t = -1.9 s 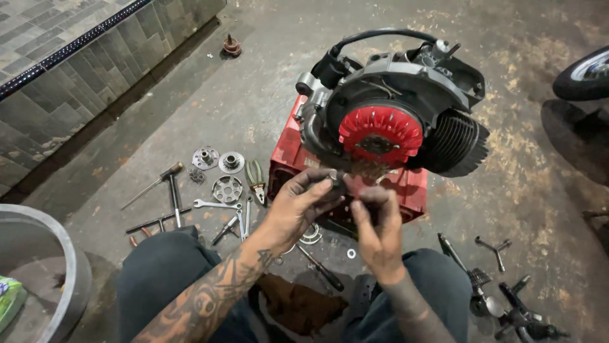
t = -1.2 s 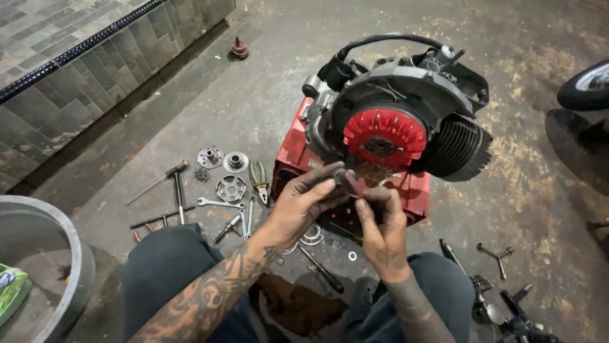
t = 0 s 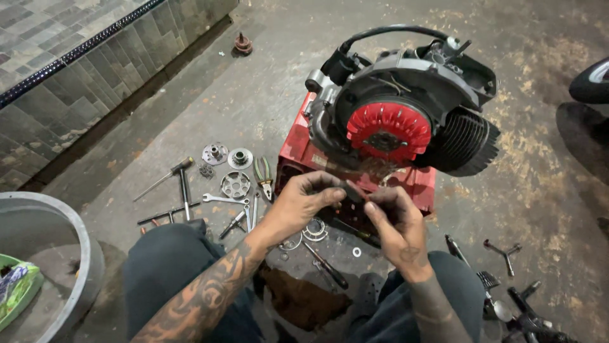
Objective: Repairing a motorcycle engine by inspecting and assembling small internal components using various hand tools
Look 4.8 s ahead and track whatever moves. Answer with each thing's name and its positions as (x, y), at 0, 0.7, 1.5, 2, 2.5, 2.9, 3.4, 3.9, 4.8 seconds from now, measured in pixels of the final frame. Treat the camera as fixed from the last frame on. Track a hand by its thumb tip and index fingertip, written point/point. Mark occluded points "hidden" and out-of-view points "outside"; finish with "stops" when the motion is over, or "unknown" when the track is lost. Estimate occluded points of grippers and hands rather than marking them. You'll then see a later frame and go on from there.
left hand: (342, 192)/(341, 187) (334, 182)/(337, 191) (340, 196)/(342, 180) (343, 205)/(345, 172) (333, 190)/(336, 169) (336, 192)/(335, 179) (333, 188)/(337, 175) stops

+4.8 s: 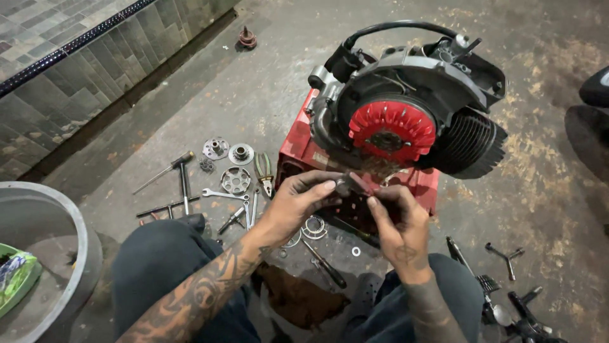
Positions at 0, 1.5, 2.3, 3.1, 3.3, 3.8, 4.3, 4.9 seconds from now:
small round metal bushing: (342, 183) (333, 204) (328, 196) (330, 196) (333, 194) (333, 199) (326, 186) (337, 194)
red-handled flat abrasive file: (362, 186) (344, 201) (350, 198) (353, 197) (359, 193) (350, 196) (352, 197) (354, 193)
left hand: (331, 186)/(340, 174) (334, 218)/(339, 157) (324, 210)/(329, 148) (325, 206)/(329, 152) (327, 205)/(327, 149) (335, 215)/(337, 159) (320, 199)/(317, 144) (335, 206)/(336, 173)
right hand: (370, 202)/(374, 196) (355, 210)/(360, 209) (359, 207)/(366, 204) (361, 209)/(366, 206) (368, 205)/(373, 204) (357, 207)/(362, 203) (360, 207)/(366, 203) (362, 204)/(370, 203)

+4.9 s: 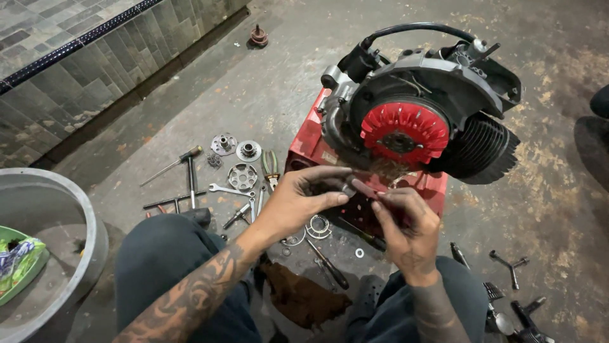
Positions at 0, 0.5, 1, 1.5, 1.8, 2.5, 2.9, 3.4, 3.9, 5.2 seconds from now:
left hand: (346, 202)/(348, 169) (346, 201)/(346, 168) (347, 206)/(336, 177) (346, 205)/(344, 182) (345, 205)/(345, 183) (341, 199)/(341, 183) (340, 202)/(340, 176) (345, 206)/(341, 187) (345, 202)/(343, 183) (341, 199)/(344, 174)

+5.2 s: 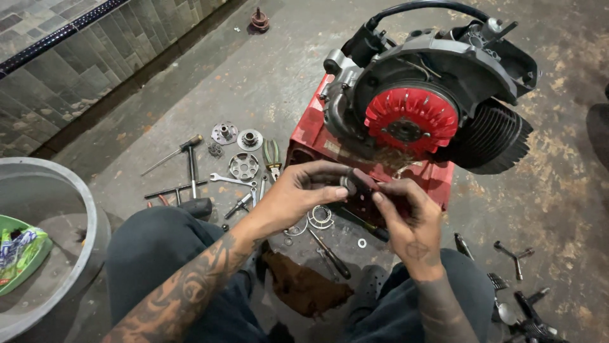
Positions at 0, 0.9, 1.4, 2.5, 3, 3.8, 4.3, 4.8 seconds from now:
red-handled flat abrasive file: (365, 183) (356, 191) stops
left hand: (342, 196)/(346, 169) (333, 196)/(334, 180) (340, 199)/(341, 184) (332, 191)/(334, 180) (333, 180)/(342, 164) (327, 182)/(336, 164) (337, 195)/(342, 175) (335, 191)/(345, 180)
right hand: (376, 193)/(380, 189) (367, 211)/(368, 202) (370, 207)/(372, 199) (367, 208)/(371, 203) (360, 205)/(366, 200) (366, 206)/(372, 199) stops

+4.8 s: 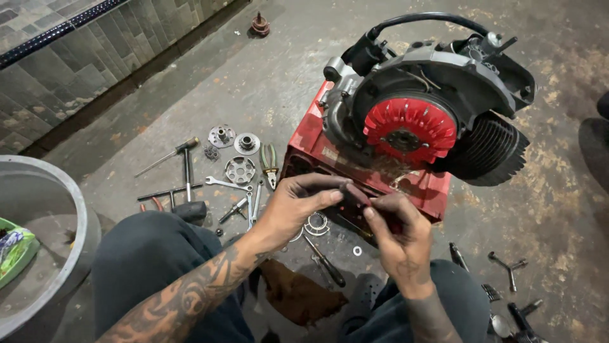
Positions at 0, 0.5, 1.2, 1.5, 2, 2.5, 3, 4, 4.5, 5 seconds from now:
small round metal bushing: (343, 189) (340, 192) (342, 191) (340, 186) (336, 180) (346, 188) (336, 182) (334, 177) (334, 174) (332, 180)
red-handled flat abrasive file: (358, 196) (357, 195) (360, 194) (359, 195) (355, 189) (357, 189) (352, 189) (345, 184) stops
left hand: (337, 197)/(346, 186) (343, 203)/(338, 167) (341, 198)/(340, 165) (331, 194)/(339, 180) (327, 182)/(329, 166) (341, 199)/(337, 177) (334, 194)/(331, 175) (333, 181)/(328, 169) (332, 178)/(332, 163) (331, 187)/(332, 169)
right hand: (370, 213)/(373, 207) (365, 211)/(368, 204) (366, 209)/(370, 202) (369, 213)/(372, 206) (361, 206)/(364, 201) (358, 204)/(361, 203) (358, 204)/(362, 200) (346, 203)/(348, 201) (348, 201)/(350, 199) (351, 202)/(354, 199)

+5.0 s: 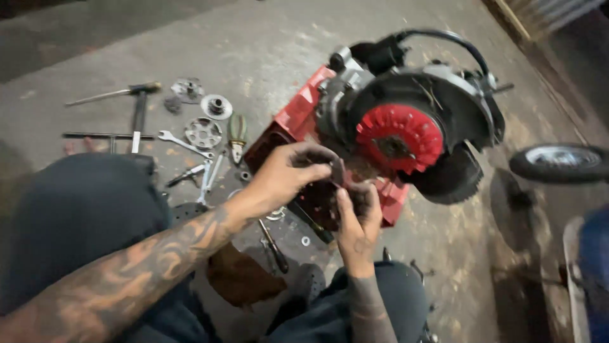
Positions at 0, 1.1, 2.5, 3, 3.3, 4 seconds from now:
small round metal bushing: (331, 167) (335, 160) (337, 161) (332, 155) stops
left hand: (330, 173)/(333, 156) (334, 163)/(334, 152) (337, 167)/(335, 152) (328, 159)/(325, 148) (329, 160)/(323, 148) (328, 156)/(324, 142)

